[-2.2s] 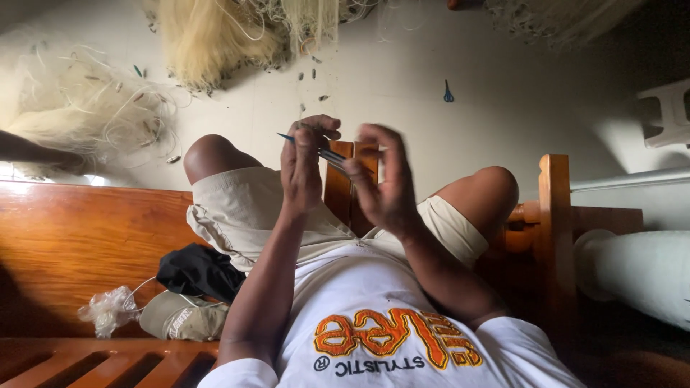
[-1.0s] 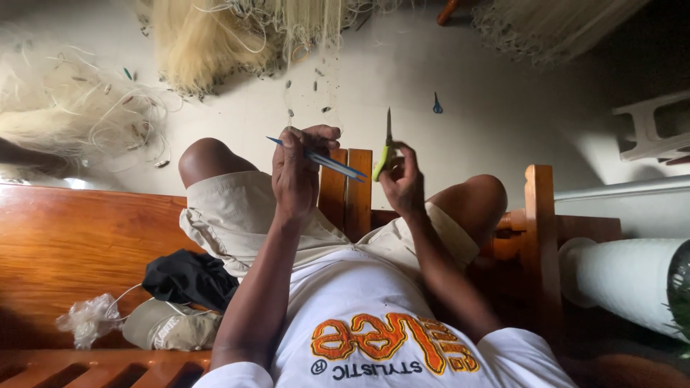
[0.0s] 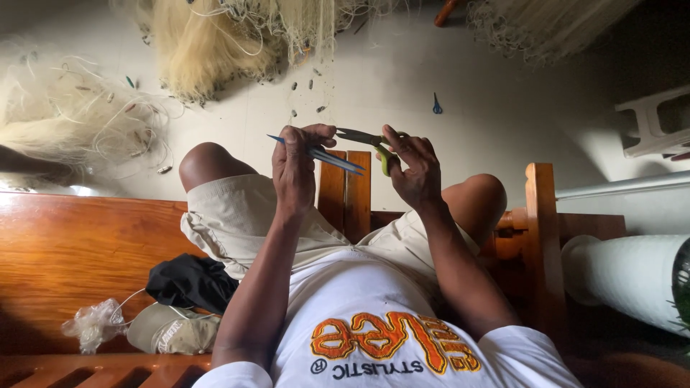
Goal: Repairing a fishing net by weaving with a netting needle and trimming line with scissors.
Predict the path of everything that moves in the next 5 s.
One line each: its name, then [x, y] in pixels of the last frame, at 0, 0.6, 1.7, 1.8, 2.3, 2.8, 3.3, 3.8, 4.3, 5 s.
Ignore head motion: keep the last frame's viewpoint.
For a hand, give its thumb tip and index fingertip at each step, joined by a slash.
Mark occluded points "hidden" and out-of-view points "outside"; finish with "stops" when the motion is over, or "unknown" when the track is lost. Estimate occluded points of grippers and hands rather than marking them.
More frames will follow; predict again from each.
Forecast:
blue netting needle: [320, 155] [321, 157] [322, 160] [328, 159] [416, 155] [493, 130] [510, 147] [516, 157] [561, 170] [522, 136]
green-handled scissors: [375, 141] [371, 138] [361, 197] stops
pale nylon fishing net with sinkers: [313, 52] [310, 53] [311, 49] [315, 48] [337, 33] [421, 28] [444, 46] [441, 52] [471, 59] [448, 49]
left hand: [288, 132]/[312, 143] [296, 134]/[318, 145] [301, 139]/[319, 148] [307, 139]/[327, 146] [344, 142]/[329, 113] [403, 150]/[411, 109] [345, 112]/[344, 104] [344, 126]/[347, 123] [301, 76]/[304, 71] [215, 186]/[264, 202]
right hand: [376, 152]/[382, 128] [374, 147]/[379, 124] [378, 156]/[374, 156] [369, 151]/[367, 144] [403, 160]/[405, 156] [481, 115]/[467, 110] [500, 134]/[490, 125] [509, 143]/[499, 136] [553, 156]/[542, 145] [511, 123]/[501, 119]

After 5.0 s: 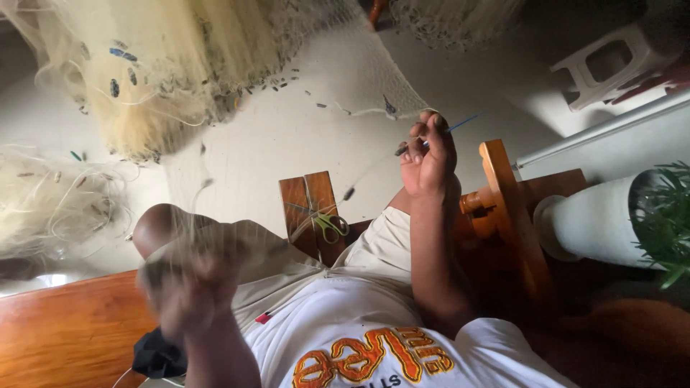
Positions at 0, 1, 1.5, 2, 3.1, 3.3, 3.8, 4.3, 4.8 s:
blue netting needle: [447, 129] [450, 137] [343, 170] hidden hidden hidden hidden hidden hidden
green-handled scissors: [319, 218] [319, 218] [319, 218] [311, 207] [290, 70] [281, 70] [280, 77] [287, 72] [283, 77]
pale nylon fishing net with sinkers: [350, 70] [350, 60] [257, 45] [216, 42] [200, 31] [202, 31] [202, 32] [212, 31] [214, 32]
left hand: [156, 255]/[209, 258] [300, 87]/[308, 75] [258, 96]/[266, 97] [220, 96]/[227, 100] [243, 115]/[235, 127] [243, 114]/[236, 128] [248, 113]/[238, 129] stops
right hand: [435, 120]/[425, 118] [436, 127]/[426, 126] [336, 170]/[339, 169] [329, 225]/[328, 213] [323, 95]/[310, 66] [318, 98]/[299, 72] [313, 107]/[299, 80] stops

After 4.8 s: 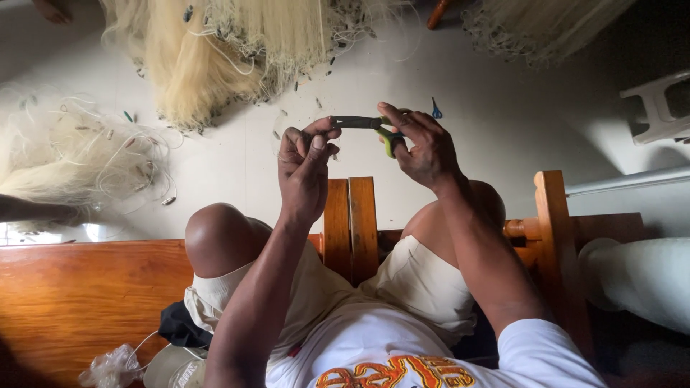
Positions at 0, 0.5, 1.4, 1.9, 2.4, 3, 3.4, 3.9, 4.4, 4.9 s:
blue netting needle: hidden hidden [411, 79] [415, 64] [448, 69] hidden hidden hidden hidden [409, 105]
green-handled scissors: [376, 124] [379, 123] [415, 58] [424, 34] [467, 46] [406, 74] [384, 92] [381, 94] [380, 94] [389, 92]
pale nylon fishing net with sinkers: [302, 52] [301, 49] [317, 41] [341, 32] [339, 36] [304, 36] [294, 36] [293, 39] stops
left hand: [320, 138]/[308, 152] [321, 138]/[308, 153] [346, 128]/[350, 105] [367, 127]/[371, 115] [334, 107]/[333, 109] [321, 104]/[310, 126] [317, 104]/[306, 124] [317, 102]/[306, 123] [322, 103]/[310, 127] [330, 102]/[311, 125]
right hand: [389, 133]/[377, 107] [390, 133]/[379, 107] [369, 93]/[378, 67] [374, 75]/[385, 54] [398, 74]/[423, 58] [378, 99]/[398, 66] [384, 102]/[384, 72] [388, 101]/[383, 72] [388, 102]/[381, 72] [387, 111]/[392, 71]

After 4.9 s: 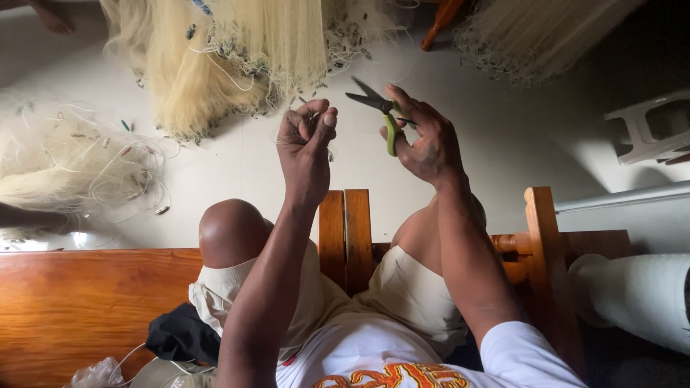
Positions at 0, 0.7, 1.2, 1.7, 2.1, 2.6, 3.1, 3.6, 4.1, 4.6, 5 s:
blue netting needle: [404, 121] hidden hidden hidden hidden hidden hidden hidden [366, 204] [430, 90] [438, 32]
green-handled scissors: [386, 108] [377, 117] [375, 112] [377, 105] [378, 106] [378, 107] [385, 112] [356, 215] stops
pale nylon fishing net with sinkers: [299, 59] [302, 63] [295, 63] [294, 63] [295, 64] [297, 65] [300, 64] [301, 61] [310, 49] [332, 35] outside
left hand: [329, 116]/[310, 137] [329, 120]/[308, 142] [330, 114]/[319, 129] [321, 113]/[302, 132] [317, 114]/[291, 128] [322, 111]/[302, 129] [319, 112]/[298, 127] [303, 111]/[308, 118] [367, 111]/[360, 111] [394, 131]/[389, 93] [416, 118]/[390, 95]
right hand: [384, 126]/[388, 88] [381, 129]/[377, 97] [381, 124]/[374, 91] [399, 119]/[379, 83] [410, 119]/[382, 83] [389, 118]/[378, 88] [388, 132]/[382, 104] [367, 228]/[367, 215] [360, 214]/[367, 205] [428, 95]/[424, 120] [443, 33]/[424, 62]

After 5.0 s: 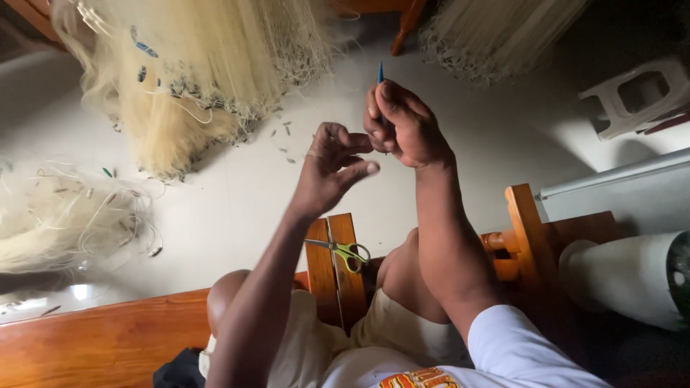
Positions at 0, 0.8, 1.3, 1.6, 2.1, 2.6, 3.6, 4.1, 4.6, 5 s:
blue netting needle: [381, 84] [458, 78] [492, 85] [502, 88] [394, 135] [378, 145] [401, 131] [375, 146] [382, 131] [372, 123]
pale nylon fishing net with sinkers: [278, 63] [249, 71] [259, 85] [261, 89] [258, 84] [262, 84] [264, 86] [268, 87] [260, 83] [273, 80]
left hand: [373, 164]/[345, 144] [318, 156]/[297, 163] [330, 165]/[310, 173] [326, 166]/[309, 173] [336, 163]/[317, 174] [339, 163]/[315, 169] [328, 157]/[304, 164] [333, 160]/[314, 166] [286, 164]/[298, 164] [304, 159]/[319, 156]
right hand: [385, 85]/[373, 111] [449, 81]/[431, 94] [482, 89]/[460, 104] [495, 88]/[470, 102] [371, 144]/[369, 125] [346, 156]/[348, 154] [373, 139]/[375, 133] [347, 151]/[346, 149] [353, 135]/[350, 132] [343, 131]/[340, 133]

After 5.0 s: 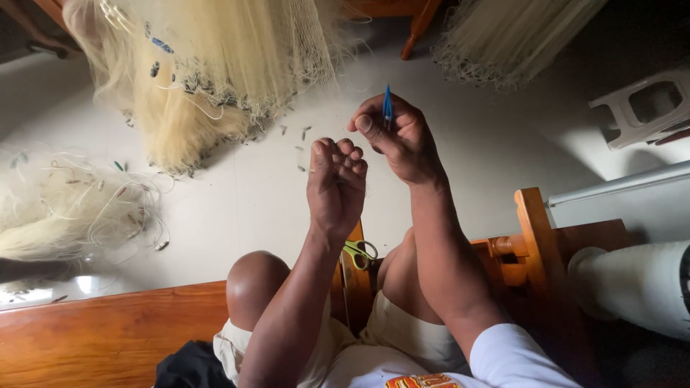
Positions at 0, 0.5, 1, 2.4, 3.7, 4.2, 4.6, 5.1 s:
blue netting needle: [387, 110] [399, 110] [380, 116] [364, 145] [327, 152] [324, 147] [316, 139] [305, 168]
pale nylon fishing net with sinkers: [289, 67] [294, 66] [282, 74] [274, 89] [266, 88] [268, 88] stops
left hand: [316, 147]/[331, 145] [313, 141]/[321, 145] [304, 158]/[310, 155] [319, 161]/[306, 173] [305, 157]/[291, 170] [308, 156]/[294, 170] [321, 144]/[308, 159] [316, 147]/[306, 155]
right hand: [358, 116]/[354, 119] [369, 114]/[364, 120] [352, 121]/[347, 124] [335, 151]/[335, 154] [332, 141]/[329, 152] [332, 137]/[330, 155] [341, 135]/[319, 107] [303, 193]/[284, 175]

